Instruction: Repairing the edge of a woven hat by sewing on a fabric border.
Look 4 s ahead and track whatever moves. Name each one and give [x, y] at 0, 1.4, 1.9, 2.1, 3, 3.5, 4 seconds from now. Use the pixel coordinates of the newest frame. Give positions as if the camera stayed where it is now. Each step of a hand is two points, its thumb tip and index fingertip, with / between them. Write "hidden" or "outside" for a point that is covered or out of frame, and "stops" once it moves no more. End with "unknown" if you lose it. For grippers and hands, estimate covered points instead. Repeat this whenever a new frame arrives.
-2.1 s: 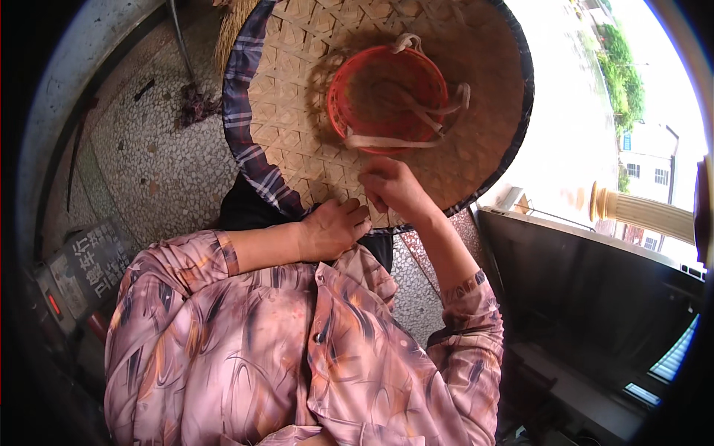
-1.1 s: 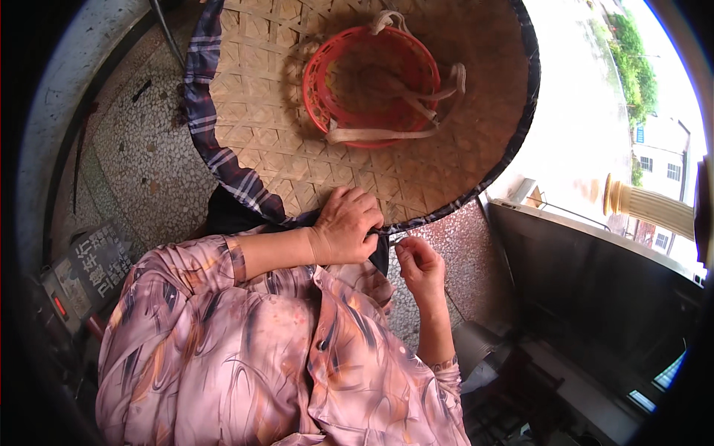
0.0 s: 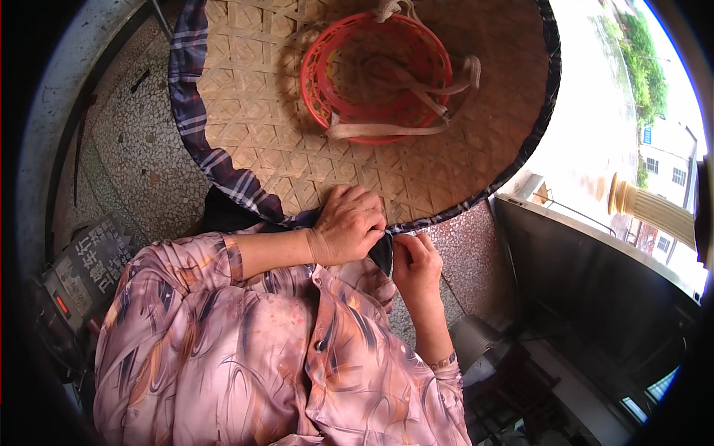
left hand: [380, 234]/[376, 230] [362, 238]/[370, 232] [361, 238]/[370, 233] [361, 238]/[370, 235] [360, 237]/[369, 234] [356, 235]/[363, 235] [351, 238]/[363, 235]
right hand: [399, 244]/[397, 239] [395, 244]/[394, 240] [393, 244]/[392, 239] [393, 244]/[392, 240] [389, 245]/[389, 242] [386, 248]/[387, 246] [378, 241]/[380, 245]

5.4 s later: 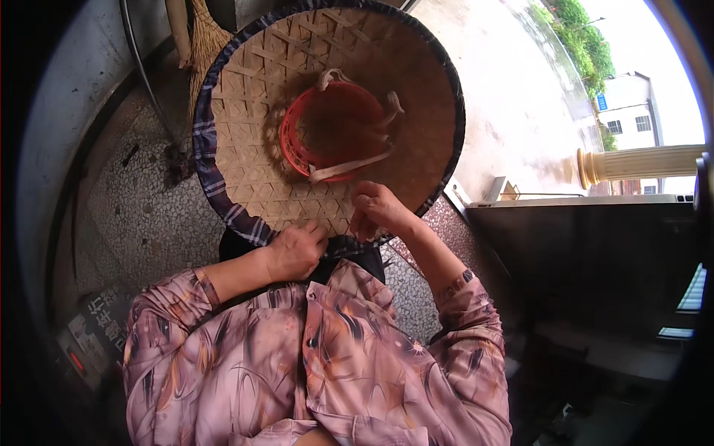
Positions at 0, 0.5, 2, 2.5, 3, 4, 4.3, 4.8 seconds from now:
woven bamboo hat with plaid fabric border: [331, 127] [325, 134] [316, 132] [314, 128] [314, 131] [314, 133] [316, 135] [320, 135]
left hand: [314, 259]/[317, 248] [329, 259]/[326, 241] [337, 251]/[334, 244] [342, 243]/[340, 220] [330, 248]/[334, 238] [338, 262]/[334, 256] [335, 262]/[329, 260] [330, 257]/[328, 255]
right hand: [354, 199]/[352, 208] [368, 212]/[364, 215] [353, 248]/[351, 244] [356, 253]/[349, 238] [353, 251]/[351, 243] [354, 257]/[350, 251] [362, 262]/[355, 244] [351, 257]/[347, 250]

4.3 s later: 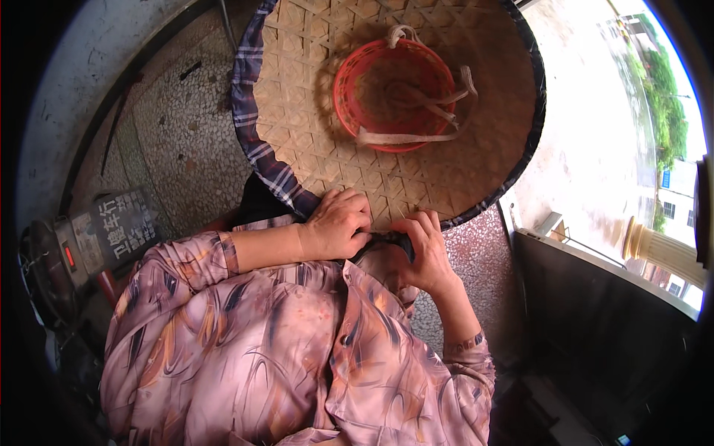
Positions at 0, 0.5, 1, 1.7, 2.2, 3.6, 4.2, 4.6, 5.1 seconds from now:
woven bamboo hat with plaid fabric border: [392, 94] [395, 95] [396, 96] [412, 108] [415, 109] [414, 110] [415, 111] [420, 112] [420, 117]
left hand: [366, 239]/[360, 235] [362, 232]/[361, 230] [365, 237]/[364, 232] [359, 237]/[371, 236] [365, 239]/[372, 235] [369, 243]/[374, 239] [368, 243]/[372, 240] [368, 242]/[372, 241] [359, 245]/[365, 247]
right hand: [394, 250]/[395, 228] [385, 241]/[383, 231] [381, 240]/[380, 232] [396, 261]/[397, 250] [385, 245]/[384, 238] [391, 264]/[391, 257] [388, 259]/[386, 254] [381, 253]/[382, 250] [379, 264]/[382, 263]

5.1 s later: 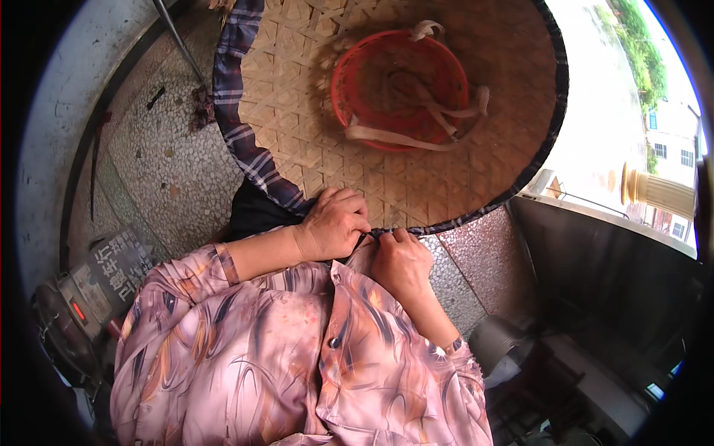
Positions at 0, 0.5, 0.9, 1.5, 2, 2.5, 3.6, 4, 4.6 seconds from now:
woven bamboo hat with plaid fabric border: [395, 89] [393, 85] [373, 78] [379, 78] [386, 84] [384, 74] [209, 27] [220, 114] [220, 114]
sewing needle with thread: [373, 235] [376, 232] [384, 224] [396, 212] hidden hidden hidden hidden hidden
left hand: [357, 232]/[364, 233] [362, 228]/[368, 230] [375, 217]/[383, 216] [370, 219]/[382, 215] [365, 227]/[373, 215] [365, 226]/[381, 209] [161, 28]/outside [320, 137]/[334, 124] [351, 110]/[354, 111]
right hand: [382, 247]/[384, 246] [385, 241]/[388, 241] [401, 226]/[402, 231] [400, 218]/[404, 218] [386, 207]/[398, 209] [400, 163]/[403, 172] [435, 199]/[444, 178] [449, 177]/[451, 168] [437, 178]/[437, 171]

